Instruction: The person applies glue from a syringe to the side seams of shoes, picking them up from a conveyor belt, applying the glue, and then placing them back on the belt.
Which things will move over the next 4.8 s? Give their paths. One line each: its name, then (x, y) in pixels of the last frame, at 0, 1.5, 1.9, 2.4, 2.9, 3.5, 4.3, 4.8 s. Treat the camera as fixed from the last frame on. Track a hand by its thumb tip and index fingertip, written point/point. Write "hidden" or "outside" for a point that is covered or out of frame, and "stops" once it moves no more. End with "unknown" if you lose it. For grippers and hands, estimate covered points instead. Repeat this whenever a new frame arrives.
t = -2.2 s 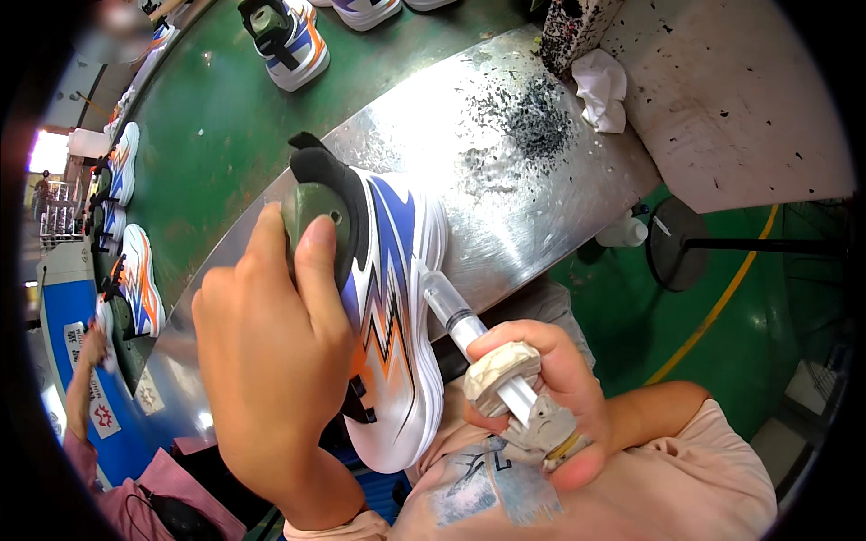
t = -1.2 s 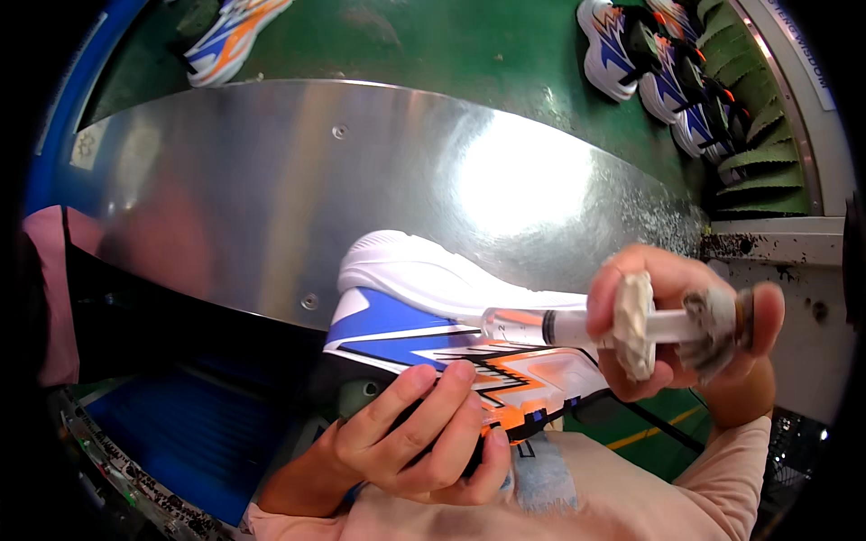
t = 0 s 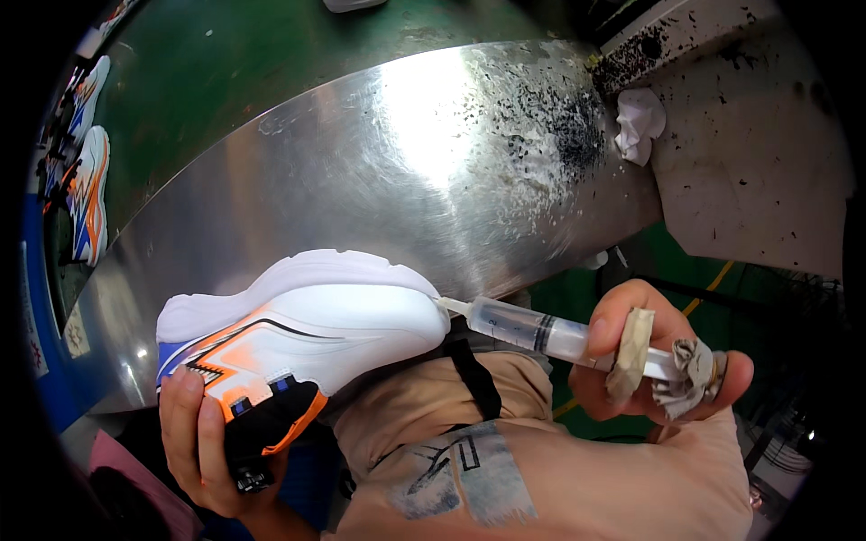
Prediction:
glue syringe with taped grip: (589, 345) (576, 177) (582, 175) (587, 147) (567, 159) (532, 185) (563, 180) (547, 157)
white, blue and orange sneaker: (298, 345) (214, 216) (195, 211) (190, 228) (197, 224) (287, 14) outside outside
white, blue and orange sneaker: (85, 196) (85, 196) (85, 196) (85, 196) (85, 196) (85, 196) (125, 194) (222, 211)
left hand: (278, 410)/(199, 393) (197, 223)/(190, 180) (204, 214)/(186, 162) (206, 219)/(158, 166) (188, 232)/(146, 166) (291, 9)/outside (124, 202)/(112, 203) (209, 291)/(183, 270)
right hand: (759, 354)/(599, 316) (569, 264)/(575, 167) (570, 244)/(580, 160) (585, 207)/(584, 132) (553, 220)/(562, 147) (494, 249)/(527, 179) (536, 230)/(562, 168) (503, 209)/(540, 145)

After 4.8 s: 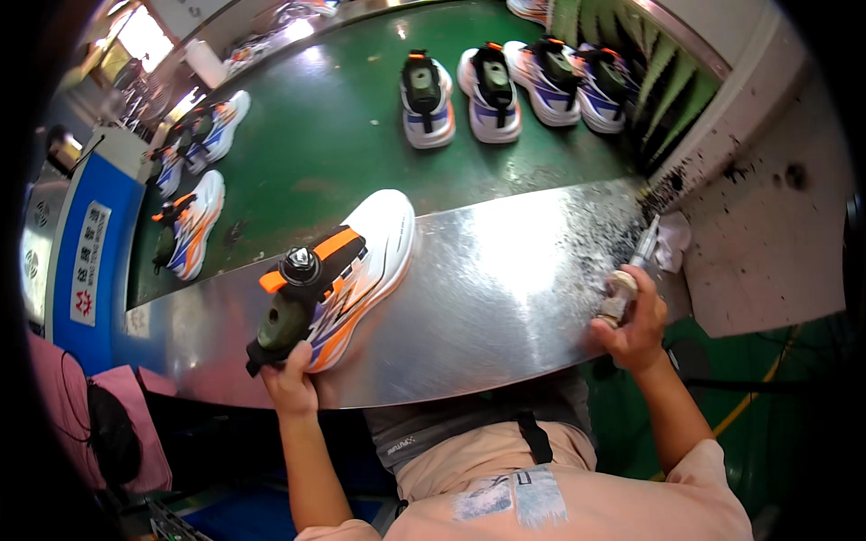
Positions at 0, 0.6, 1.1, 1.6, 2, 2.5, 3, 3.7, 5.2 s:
glue syringe with taped grip: (629, 275) (656, 267) (679, 308) (637, 310) (681, 286) (672, 275) (665, 293) (634, 241) (458, 314)
white, blue and orange sneaker: (338, 281) (445, 293) (437, 302) (438, 305) (476, 346) (457, 326) (446, 320) (454, 360) (483, 357)
left hand: (303, 347)/(278, 320) (337, 303)/(338, 290) (314, 276)/(318, 243) (448, 352)/(464, 282) (529, 413)/(545, 398) (503, 395)/(512, 378) (492, 395)/(501, 362) (488, 450)/(499, 438) (506, 462)/(520, 443)
right hand: (589, 321)/(624, 264) (627, 318)/(651, 261) (715, 320)/(664, 282) (649, 337)/(640, 286) (686, 314)/(676, 266) (678, 298)/(672, 249) (667, 319)/(665, 271) (799, 213)/(630, 217) (682, 126)/(442, 298)

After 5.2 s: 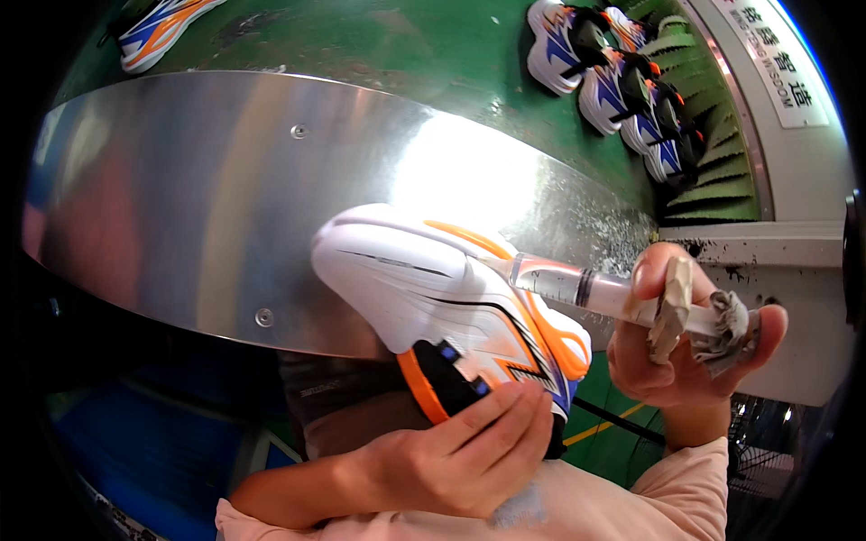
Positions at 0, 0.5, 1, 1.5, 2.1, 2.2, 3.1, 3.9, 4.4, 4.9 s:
glue syringe with taped grip: (629, 300) (604, 394) (579, 403) (557, 395) (558, 366) (558, 368) (572, 324) (594, 429) (605, 432) (577, 427)
white, blue and orange sneaker: (453, 311) (439, 313) (424, 329) (416, 324) (435, 300) (446, 303) (515, 347) (381, 386) (354, 362) (311, 328)
left hand: (520, 436)/(540, 419) (467, 418)/(493, 408) (423, 426)/(436, 401) (395, 420)/(395, 343) (411, 289)/(434, 183) (440, 277)/(445, 184) (520, 369)/(580, 321) (376, 456)/(390, 483) (283, 405)/(266, 407) (250, 365)/(200, 312)
right hand: (816, 307)/(626, 281) (725, 415)/(581, 385) (691, 422)/(581, 396) (662, 406)/(546, 378) (635, 414)/(513, 337) (633, 421)/(517, 335) (623, 332)/(590, 317) (785, 403)/(590, 407) (726, 446)/(591, 419) (696, 462)/(570, 413)

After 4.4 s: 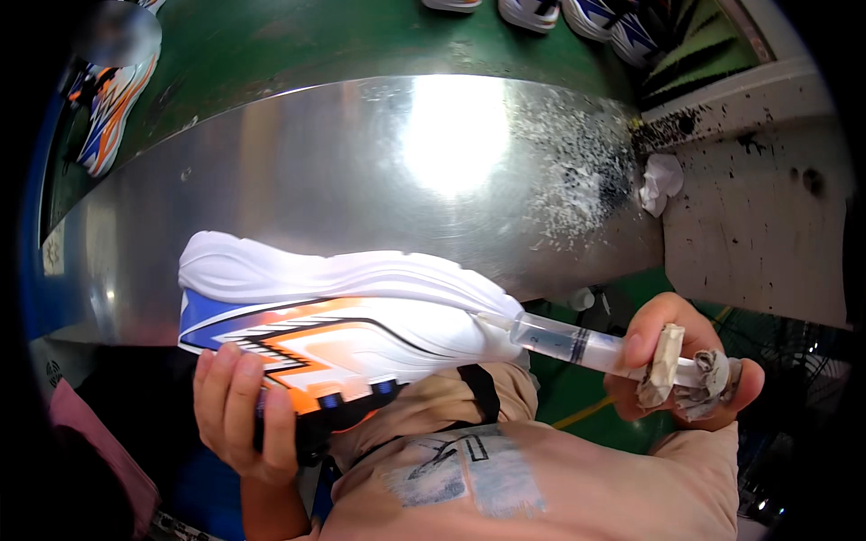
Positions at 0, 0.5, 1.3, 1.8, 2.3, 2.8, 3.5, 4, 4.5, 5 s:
glue syringe with taped grip: (622, 356) (589, 353) (536, 341) (454, 388) (611, 232) (553, 241) (561, 208) (541, 236) (589, 245) (600, 225)
white, blue and orange sneaker: (345, 331) (310, 305) (354, 236) (331, 215) (304, 205) (272, 288) (229, 246) outside outside outside
white, blue and orange sneaker: (115, 108) (115, 108) (115, 108) (115, 108) (115, 108) (115, 108) (115, 108) (115, 108) (144, 103) (187, 105)
left hand: (295, 387)/(270, 389) (258, 358)/(188, 323) (246, 301)/(224, 162) (225, 240)/(228, 128) (209, 235)/(212, 147) (190, 343)/(147, 267) (159, 266)/(147, 205) (373, 20)/outside (142, 140)/(103, 133) (189, 117)/(165, 134)
right hand: (780, 360)/(610, 341) (751, 380)/(578, 338) (628, 472)/(523, 333) (483, 505)/(457, 387) (647, 335)/(599, 207) (552, 333)/(543, 212) (519, 311)/(554, 192) (496, 295)/(537, 229) (551, 293)/(584, 235) (577, 262)/(595, 216)

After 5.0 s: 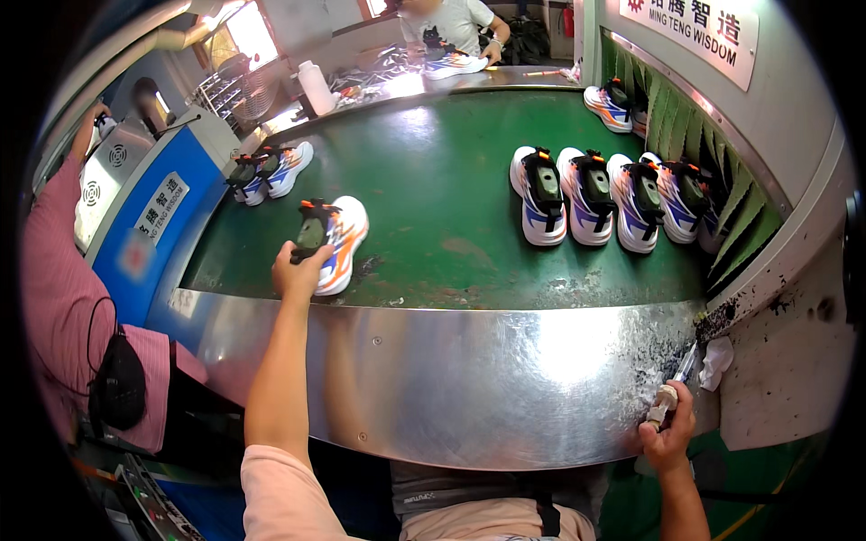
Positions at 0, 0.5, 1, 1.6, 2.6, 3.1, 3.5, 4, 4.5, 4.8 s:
glue syringe with taped grip: (671, 388) (670, 385) (634, 395) (609, 361) (629, 421) (433, 338) (396, 338) (424, 365) (525, 465) (552, 488)
white, blue and orange sneaker: (332, 243) (407, 327) (439, 347) (467, 347) (430, 414) (476, 424) (518, 428) (504, 433) (443, 418) (424, 416)
left hand: (328, 250)/(306, 254) (393, 371)/(365, 335) (353, 291)/(357, 279) (398, 282)/(401, 294) (438, 477)/(446, 461) (483, 497)/(500, 484) (500, 512)/(513, 492) (482, 518)/(497, 503) (448, 499)/(459, 488) (428, 477)/(438, 470)
right hand: (643, 426)/(669, 381) (646, 409)/(674, 366) (615, 433)/(642, 383) (588, 394)/(612, 341) (648, 468)/(633, 397) (550, 198)/(412, 311) (425, 201)/(391, 326) (430, 293)/(438, 356) (638, 506)/(532, 455) (680, 513)/(551, 480)

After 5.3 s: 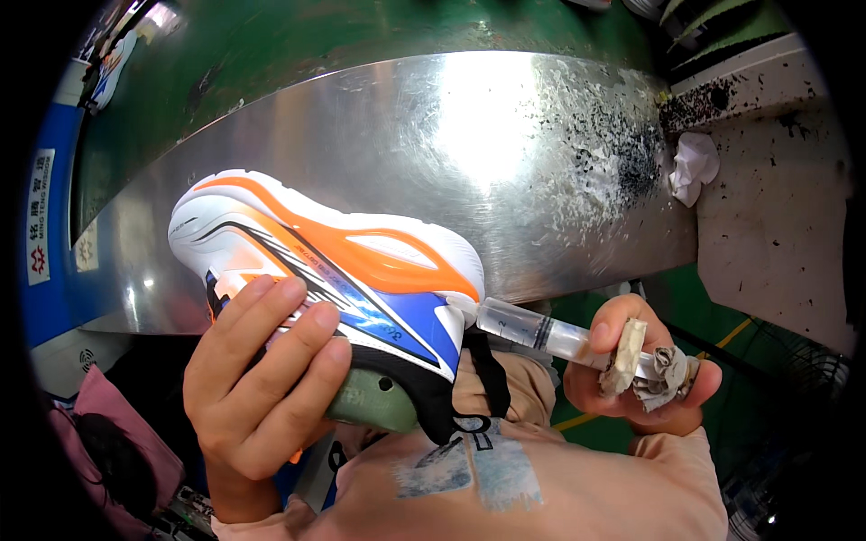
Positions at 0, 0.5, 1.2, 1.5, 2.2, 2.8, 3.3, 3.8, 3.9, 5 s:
glue syringe with taped grip: (589, 346) (542, 332) (539, 333) (471, 393) (494, 172) (663, 403) (625, 362) (595, 360) (589, 366) (489, 387)
white, blue and orange sneaker: (332, 284) (329, 259) (366, 282) (351, 289) (390, 283) (457, 386) (353, 336) (325, 302) (321, 298) (302, 219)
left hand: (349, 383)/(337, 345) (318, 338)/(293, 215) (312, 218)/(289, 146) (311, 160)/(283, 143) (405, 333)/(401, 273) (465, 458)/(443, 493) (336, 389)/(287, 412) (302, 356)/(207, 349) (299, 353)/(195, 334) (228, 226)/(224, 125)
right hand: (749, 367)/(577, 335) (689, 367)/(511, 305) (650, 437)/(489, 299) outside/(460, 352) (598, 110)/(495, 150) unknown

